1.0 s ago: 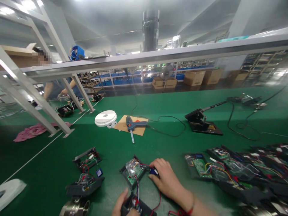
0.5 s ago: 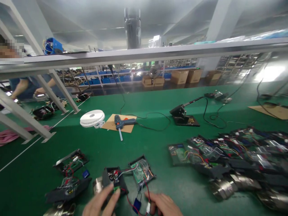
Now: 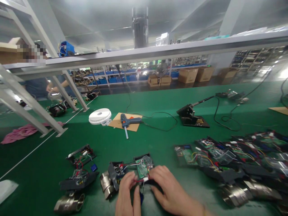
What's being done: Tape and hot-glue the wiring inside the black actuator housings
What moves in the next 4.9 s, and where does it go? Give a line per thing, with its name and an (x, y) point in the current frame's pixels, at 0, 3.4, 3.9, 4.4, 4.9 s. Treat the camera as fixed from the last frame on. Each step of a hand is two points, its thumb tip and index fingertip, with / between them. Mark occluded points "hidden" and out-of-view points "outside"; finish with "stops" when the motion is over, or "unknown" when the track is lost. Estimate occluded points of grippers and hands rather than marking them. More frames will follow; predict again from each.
white foam tape roll: (6, 191) hidden hidden (122, 184) (124, 185)
black valve actuator with wired circuit-board cover: (122, 173) hidden hidden (147, 170) (143, 171)

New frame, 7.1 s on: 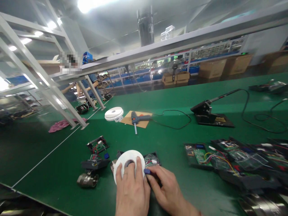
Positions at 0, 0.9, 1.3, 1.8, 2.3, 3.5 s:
white foam tape roll: (129, 167) (107, 173) (106, 182) stops
black valve actuator with wired circuit-board cover: (148, 161) (128, 162) (127, 161) (128, 159) stops
left hand: (139, 176)/(139, 158) (117, 181)/(110, 166) (143, 183)/(143, 171) (143, 177)/(144, 159) (143, 177)/(144, 159) (146, 176)/(150, 171)
right hand: (150, 176)/(146, 174) (150, 165)/(146, 165) (150, 164)/(147, 163) (152, 164)/(147, 164) (153, 166)/(145, 165) (157, 169)/(156, 171)

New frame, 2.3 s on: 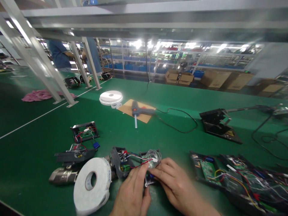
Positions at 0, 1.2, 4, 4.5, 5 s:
white foam tape roll: (92, 184) (92, 184) (42, 151) (53, 162) (64, 173)
black valve actuator with wired circuit-board cover: (127, 161) (134, 158) hidden hidden hidden
black valve actuator with wired circuit-board cover: (76, 154) (76, 154) (76, 154) (87, 127) (102, 165)
left hand: (142, 184)/(147, 165) (144, 183)/(151, 178) (70, 155)/(49, 152) unknown
right hand: (158, 176)/(148, 172) (161, 179)/(160, 181) (140, 158)/(138, 148) (90, 124)/(88, 122) (124, 160)/(121, 155)

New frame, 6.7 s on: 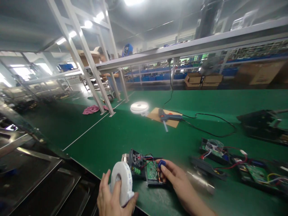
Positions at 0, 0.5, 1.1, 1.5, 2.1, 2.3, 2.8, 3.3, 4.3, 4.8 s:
white foam tape roll: (122, 182) (123, 180) (123, 179) (122, 178) (140, 157) (142, 157) (142, 157) (144, 157) (114, 153) (114, 153)
black valve actuator with wired circuit-board cover: (143, 167) (143, 167) (142, 166) (143, 165) (158, 169) (160, 167) (161, 166) (164, 162) (141, 161) (140, 162)
left hand: (133, 189)/(121, 180) (130, 189)/(121, 177) (124, 192)/(123, 177) (123, 193)/(121, 177) (145, 168)/(144, 154) (146, 169)/(145, 154) (145, 169)/(146, 154) (152, 167)/(149, 153) (148, 179)/(143, 168) (154, 181)/(151, 167)
right hand: (160, 165)/(156, 163) (162, 166)/(156, 163) (162, 165)/(157, 162) (161, 166)/(155, 163) (162, 171)/(158, 169) (162, 172)/(158, 168) (163, 171)/(158, 168) (163, 168)/(160, 166) (164, 160)/(160, 157) (161, 170)/(154, 172)

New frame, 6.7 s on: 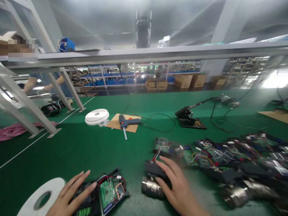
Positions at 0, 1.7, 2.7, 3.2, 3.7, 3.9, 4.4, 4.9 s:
black valve actuator with wired circuit-board cover: (158, 169) (157, 196) (151, 174) (148, 171) (149, 170) (142, 171) stops
black valve actuator with wired circuit-board cover: hidden (107, 194) (107, 194) (107, 194) (107, 194) (113, 185) (122, 177) (122, 179)
right hand: (160, 175)/(156, 163) (176, 194)/(169, 180) (160, 170)/(154, 151) (154, 167)/(149, 149) (160, 173)/(152, 152) (170, 162)/(163, 150) (131, 176)/(117, 152) (130, 180)/(117, 162)

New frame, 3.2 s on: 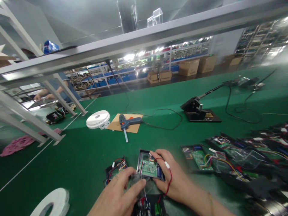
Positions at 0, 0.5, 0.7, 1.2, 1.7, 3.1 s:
black valve actuator with wired circuit-board cover: (148, 186) (151, 181) (140, 187) stops
black valve actuator with wired circuit-board cover: (116, 172) (116, 172) (112, 195) (119, 185) stops
left hand: (127, 193)/(143, 182) (121, 185)/(124, 174) (111, 166)/(111, 165) (115, 186)/(121, 175) (123, 211)/(126, 204) (110, 189)/(116, 185)
right hand: (159, 175)/(150, 154) (167, 179)/(156, 156) (178, 169)/(168, 153) (133, 186)/(117, 159) (131, 191)/(116, 171) (128, 197)/(123, 189)

